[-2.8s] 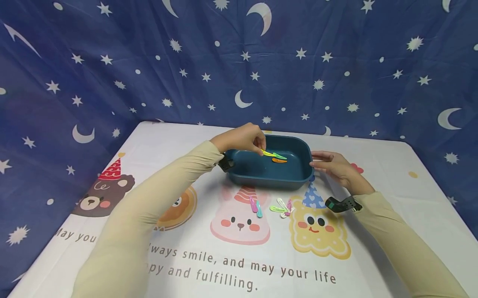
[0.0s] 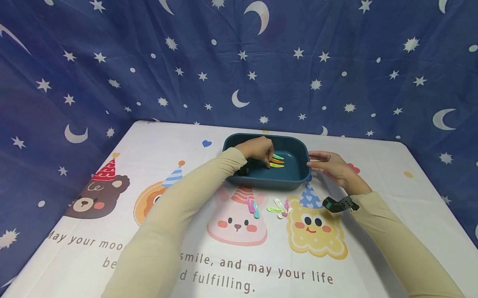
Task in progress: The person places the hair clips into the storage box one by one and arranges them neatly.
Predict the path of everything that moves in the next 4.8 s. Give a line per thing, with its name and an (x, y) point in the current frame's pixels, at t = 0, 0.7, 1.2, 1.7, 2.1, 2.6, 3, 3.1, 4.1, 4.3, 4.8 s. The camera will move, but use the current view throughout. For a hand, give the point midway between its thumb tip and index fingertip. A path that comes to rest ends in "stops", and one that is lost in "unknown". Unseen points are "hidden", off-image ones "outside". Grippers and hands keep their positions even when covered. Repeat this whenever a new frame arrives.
left hand: (268, 165) (264, 158) (264, 152) (261, 154) (260, 163) (257, 182) (255, 194) (255, 196) (253, 213) stops

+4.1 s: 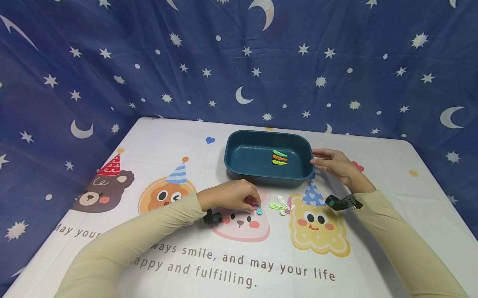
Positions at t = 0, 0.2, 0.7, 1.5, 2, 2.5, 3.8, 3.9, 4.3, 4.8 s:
left hand: (256, 210) (255, 211) (252, 212) (250, 205) (249, 203) (249, 202) (250, 201) stops

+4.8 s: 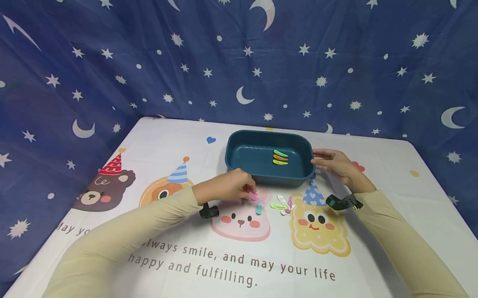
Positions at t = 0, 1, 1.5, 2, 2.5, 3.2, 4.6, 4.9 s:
pink hair clip: (255, 197) (272, 156) (278, 148) (280, 157) (282, 163) (282, 168) stops
left hand: (253, 198) (266, 157) (273, 149) (274, 156) (277, 162) (275, 166) (271, 165) (269, 160)

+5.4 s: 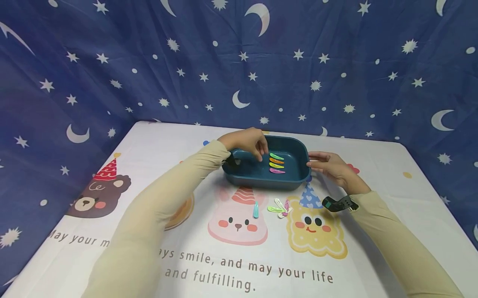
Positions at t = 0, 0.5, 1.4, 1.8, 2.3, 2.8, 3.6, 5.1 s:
left hand: (263, 157) (261, 165) (263, 197) (263, 206) (264, 211) (260, 211) (252, 209) (250, 205)

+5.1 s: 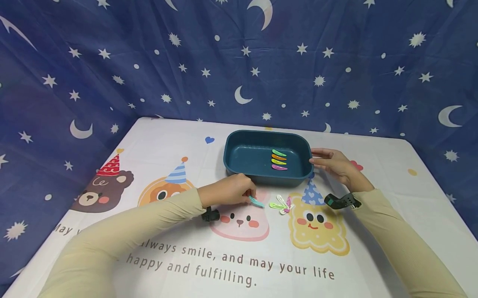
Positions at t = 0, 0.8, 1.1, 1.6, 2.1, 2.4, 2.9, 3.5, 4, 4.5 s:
light blue hair clip: (256, 202) (264, 173) (270, 164) (277, 156) (278, 159) (279, 162) (280, 169) (279, 172) stops
left hand: (252, 202) (257, 173) (263, 164) (270, 155) (273, 158) (274, 161) (275, 167) (271, 171) (268, 170) (263, 164)

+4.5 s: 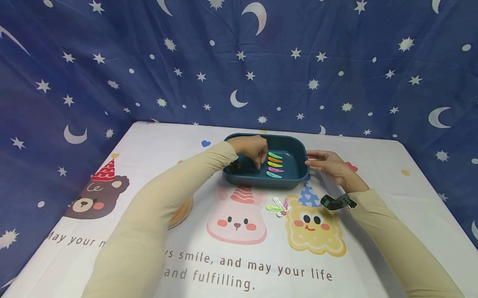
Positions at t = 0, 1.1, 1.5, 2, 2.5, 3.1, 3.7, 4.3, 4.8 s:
left hand: (259, 166) (260, 165) (265, 176) (272, 194) (272, 200) (269, 209) stops

